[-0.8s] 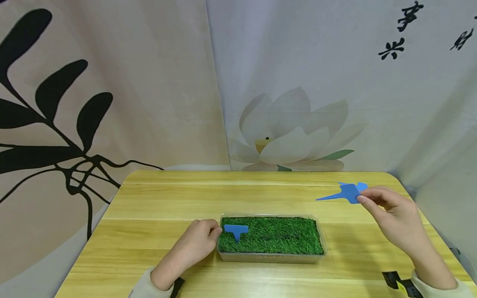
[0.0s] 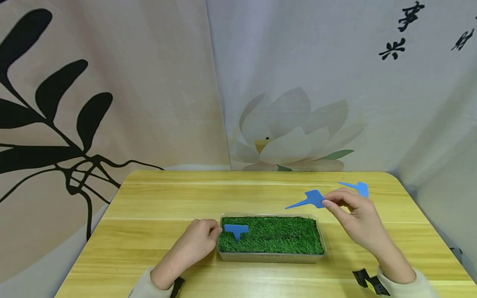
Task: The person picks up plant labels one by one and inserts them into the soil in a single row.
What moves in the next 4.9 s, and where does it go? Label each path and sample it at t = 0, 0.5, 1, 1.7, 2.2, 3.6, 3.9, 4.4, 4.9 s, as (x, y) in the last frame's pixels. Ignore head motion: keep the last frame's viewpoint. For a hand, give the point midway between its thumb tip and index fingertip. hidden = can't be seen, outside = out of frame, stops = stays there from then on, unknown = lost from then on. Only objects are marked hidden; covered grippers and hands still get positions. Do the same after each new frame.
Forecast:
blue T-shaped plant label: (312, 199) (293, 211) (283, 220) (281, 225) (278, 227) (270, 230) stops
right hand: (320, 204) (300, 212) (289, 220) (285, 225) (281, 225) (270, 228) stops

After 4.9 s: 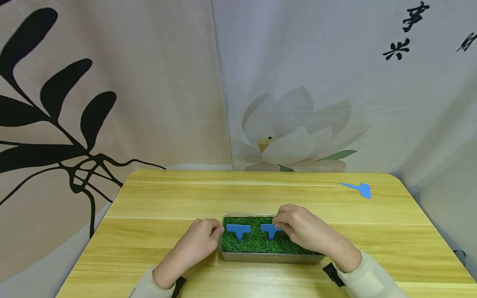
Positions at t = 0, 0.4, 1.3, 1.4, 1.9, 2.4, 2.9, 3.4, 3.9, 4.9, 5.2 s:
blue T-shaped plant label: (362, 190) (362, 190) (362, 190) (362, 190) (362, 190) (362, 190) (362, 190) (360, 189) (363, 193) (362, 201) (363, 199)
right hand: (271, 228) (271, 226) (282, 209) (287, 203) (305, 189) (331, 183) (341, 183) (348, 185) (353, 193) (355, 193) (356, 198)

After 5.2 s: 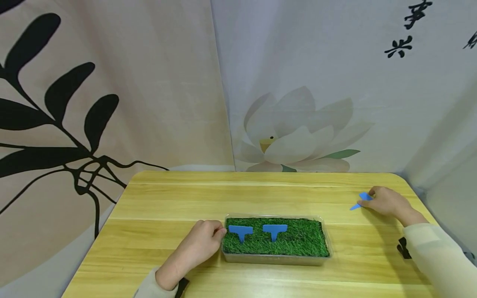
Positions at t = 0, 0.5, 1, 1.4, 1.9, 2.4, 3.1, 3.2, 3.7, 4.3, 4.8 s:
blue T-shaped plant label: (365, 199) (365, 202) (366, 202) (366, 201) (366, 196) (366, 187) (361, 188) (360, 188) (350, 194) (337, 205) (329, 215)
right hand: (360, 198) (361, 200) (364, 199) (364, 196) (367, 191) (371, 185) (368, 186) (366, 186) (358, 192) (344, 203) (334, 212)

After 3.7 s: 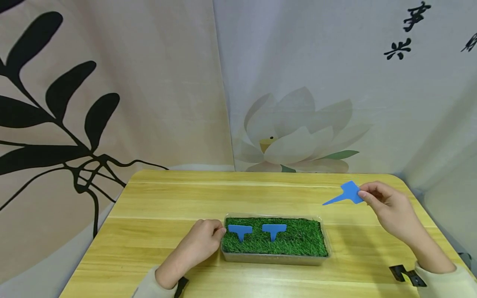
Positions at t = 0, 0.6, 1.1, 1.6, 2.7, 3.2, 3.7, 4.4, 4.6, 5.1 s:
blue T-shaped plant label: (350, 193) (337, 204) (327, 213) (320, 221) (315, 225) (311, 228) (308, 229) (305, 231) stops
right hand: (356, 193) (343, 203) (333, 212) (324, 220) (317, 224) (313, 226) (310, 227) (306, 228) stops

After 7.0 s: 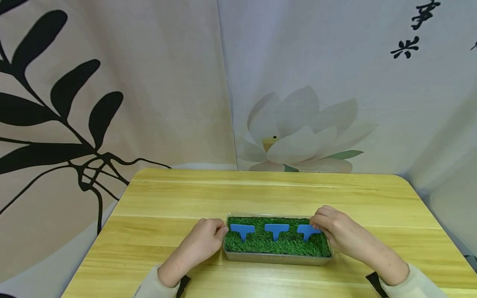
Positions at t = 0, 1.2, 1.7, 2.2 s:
right hand: (310, 227) (310, 229) (309, 226) (315, 216)

